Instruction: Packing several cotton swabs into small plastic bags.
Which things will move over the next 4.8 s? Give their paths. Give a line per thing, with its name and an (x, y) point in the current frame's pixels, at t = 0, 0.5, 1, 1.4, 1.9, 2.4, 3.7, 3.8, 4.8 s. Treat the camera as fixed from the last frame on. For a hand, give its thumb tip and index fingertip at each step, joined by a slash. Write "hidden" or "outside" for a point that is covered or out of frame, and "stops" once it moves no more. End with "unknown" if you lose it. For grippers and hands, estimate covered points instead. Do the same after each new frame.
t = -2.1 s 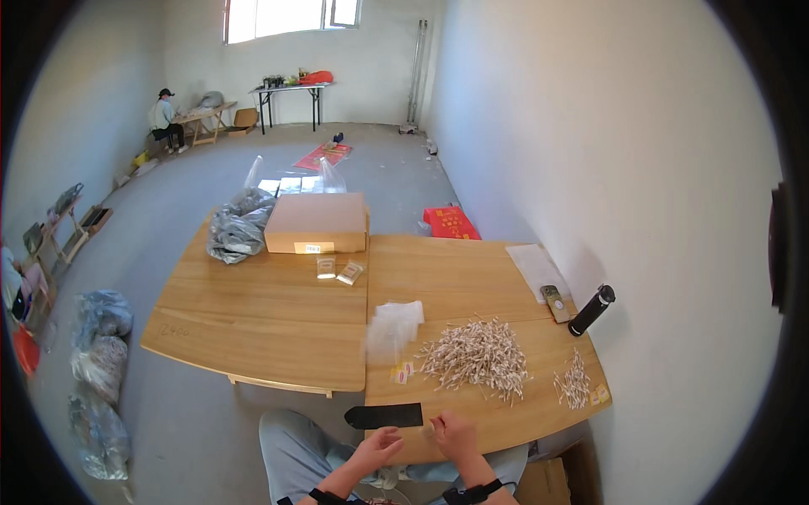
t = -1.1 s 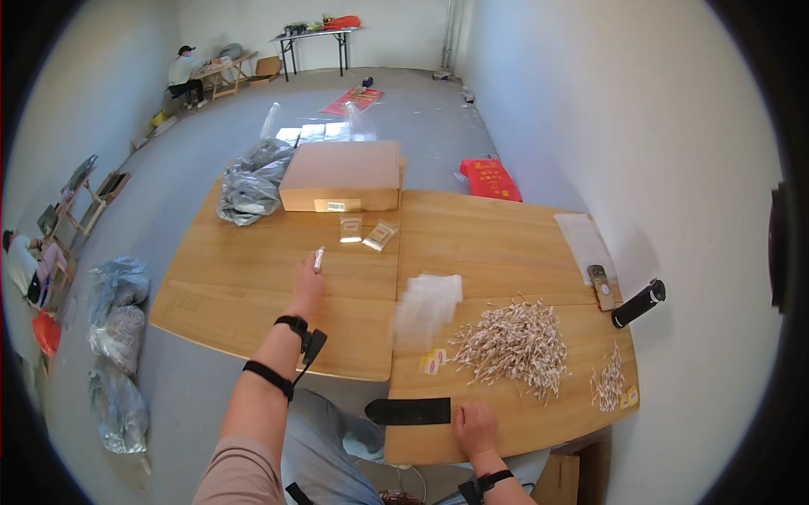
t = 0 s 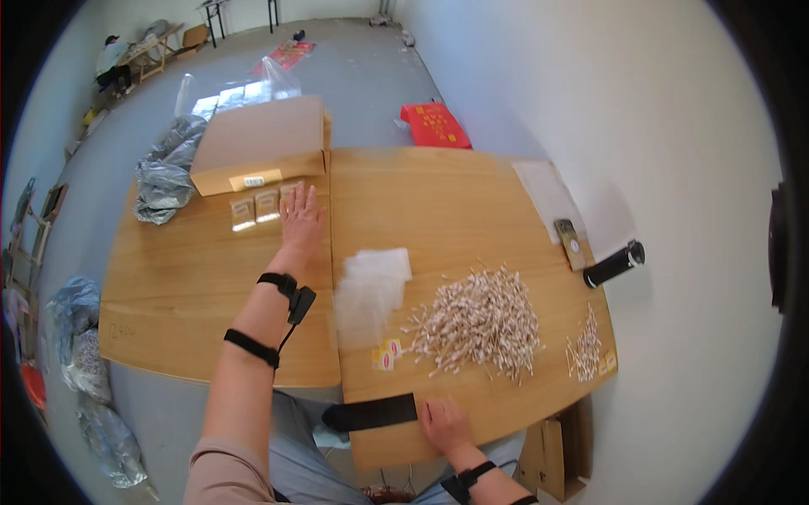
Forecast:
small clear plastic bag: hidden (360, 316) (412, 425) (399, 480) (417, 504) outside hidden hidden (332, 412)
left hand: (318, 213)/(309, 188) (362, 329)/(354, 326) (402, 415)/(394, 415) (404, 438)/(398, 433) (412, 451)/(414, 449) (409, 470)/(410, 476) (323, 414)/(313, 397) (325, 413)/(315, 396) (364, 406)/(376, 374)
right hand: (425, 407)/(429, 404) (425, 401)/(429, 400) (402, 405)/(399, 397) (404, 437)/(398, 439) (417, 454)/(420, 461) (436, 476)/(427, 478) (446, 397)/(440, 393) (446, 397)/(440, 394) (439, 397)/(437, 394)

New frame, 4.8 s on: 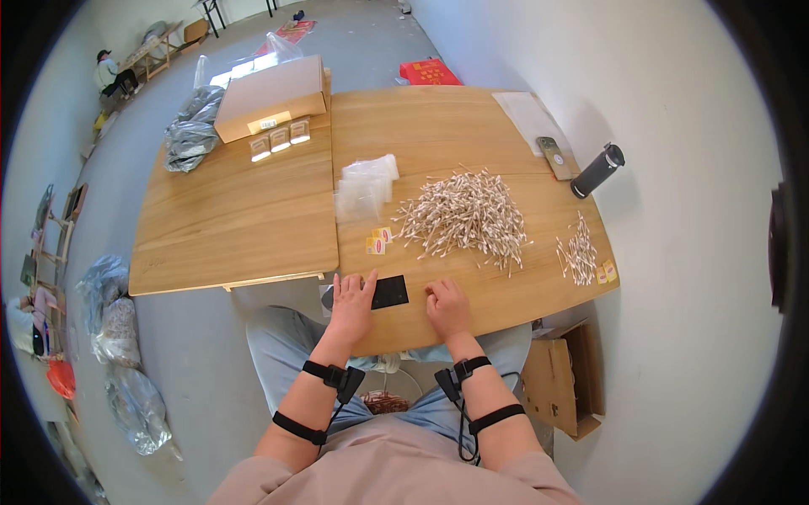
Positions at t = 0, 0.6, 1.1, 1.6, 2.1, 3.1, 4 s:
left hand: (363, 306)/(373, 272) (396, 308)/(392, 281) (447, 277)/(459, 259) (539, 311)/(556, 290) (584, 383)/(598, 366) (516, 376)/(526, 363) (400, 278)/(397, 273)
right hand: (433, 295)/(431, 291) (422, 269)/(425, 258) (437, 262)/(441, 256) (448, 264)/(449, 254) (436, 264)/(439, 254) (434, 263)/(442, 254) (450, 287)/(453, 284)

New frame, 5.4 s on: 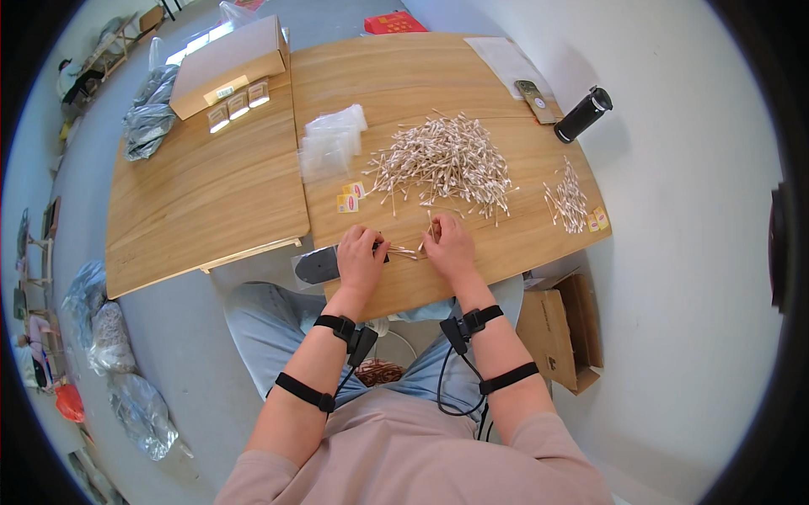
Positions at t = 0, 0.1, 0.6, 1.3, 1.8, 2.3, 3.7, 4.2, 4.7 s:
left hand: (388, 244)/(379, 243) (389, 243)/(379, 242) (395, 234)/(382, 234) (395, 252)/(385, 242) (397, 261)/(391, 245) (396, 261)/(391, 243) (398, 257)/(391, 242) stops
right hand: (425, 235)/(434, 223) (425, 235)/(434, 223) (434, 237)/(440, 229) (424, 230)/(429, 229) (418, 236)/(419, 234) (436, 221)/(439, 216) (409, 233)/(416, 228) (424, 208)/(431, 207) (401, 200)/(409, 194)

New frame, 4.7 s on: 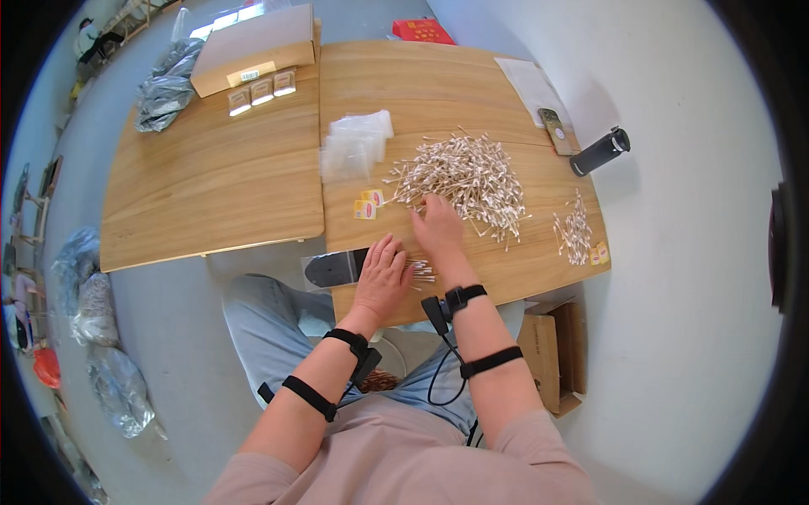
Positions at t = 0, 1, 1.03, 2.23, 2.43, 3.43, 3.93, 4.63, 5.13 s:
bunch of cotton swabs: (417, 270) (415, 269) (416, 270) (412, 267) (413, 267) (409, 267) (411, 263) (406, 264) (380, 257)
left hand: (411, 268)/(405, 253) (406, 264)/(400, 243) (405, 264)/(400, 241) (414, 280)/(408, 242) (410, 263)/(397, 233) (407, 280)/(404, 241) (417, 277)/(405, 244) (404, 273)/(393, 248) (354, 264)/(347, 253)
right hand: (415, 212)/(424, 207) (420, 247)/(423, 244) (421, 247)/(425, 245) (444, 249)/(436, 239) (440, 246)/(431, 235) (428, 271)/(441, 249) (414, 279)/(419, 247) (412, 280)/(419, 249) (391, 271)/(394, 238)

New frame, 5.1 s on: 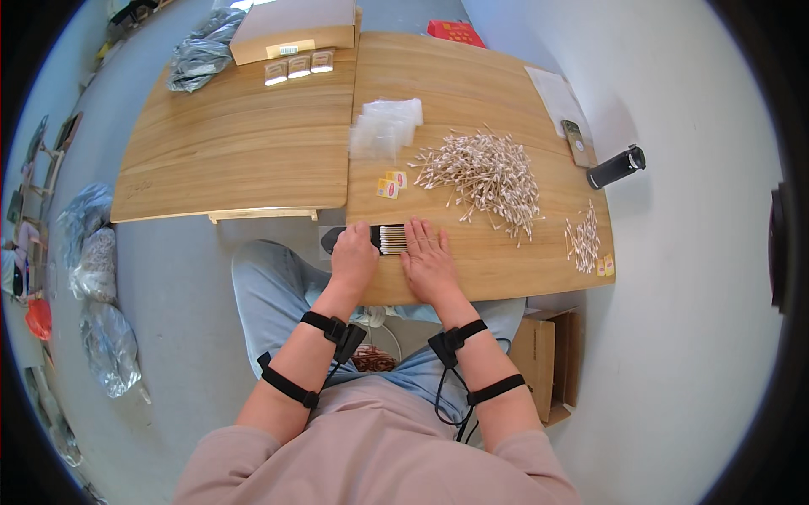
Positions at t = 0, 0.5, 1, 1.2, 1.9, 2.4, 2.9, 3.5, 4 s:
bunch of cotton swabs: (394, 239) (377, 236) (367, 240) (367, 240) (361, 240) stops
left hand: (368, 243)/(363, 231) (365, 240)/(358, 234) (340, 223)/(333, 220) (335, 220)/(328, 225) (339, 221)/(333, 228) (414, 255)/(412, 236) (418, 258)/(423, 231) (424, 265)/(432, 239) (420, 272)/(426, 243)
right hand: (404, 253)/(411, 222) (387, 252)/(392, 221) (372, 258)/(392, 216) (373, 261)/(394, 219) (364, 259)/(382, 219) (446, 238)/(460, 219) (438, 252)/(444, 242) (469, 245)/(474, 229) (479, 241)/(487, 221)

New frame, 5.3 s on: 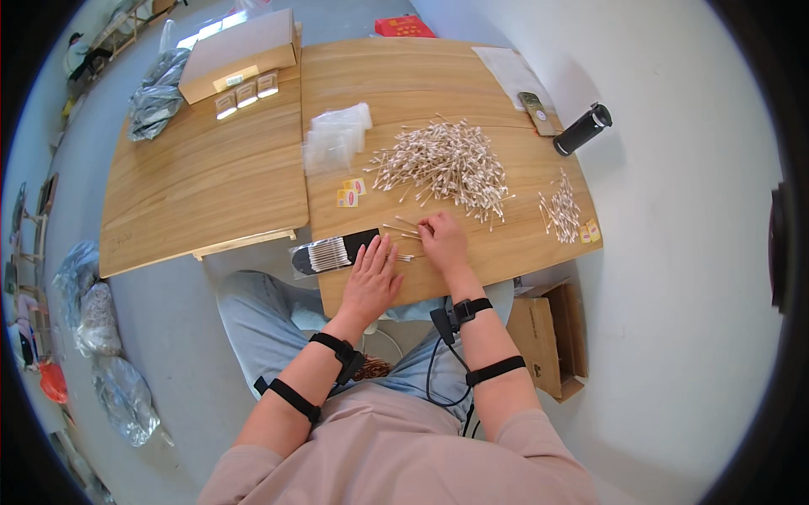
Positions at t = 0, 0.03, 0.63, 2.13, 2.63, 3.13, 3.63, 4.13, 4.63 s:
right hand: (422, 227)/(423, 224) (420, 229)/(421, 226) (428, 252)/(427, 246) (414, 236)/(417, 229) (424, 226)/(426, 225) (418, 212)/(421, 202) (416, 237)/(418, 236) (427, 226)/(428, 223) (402, 225)/(400, 219)

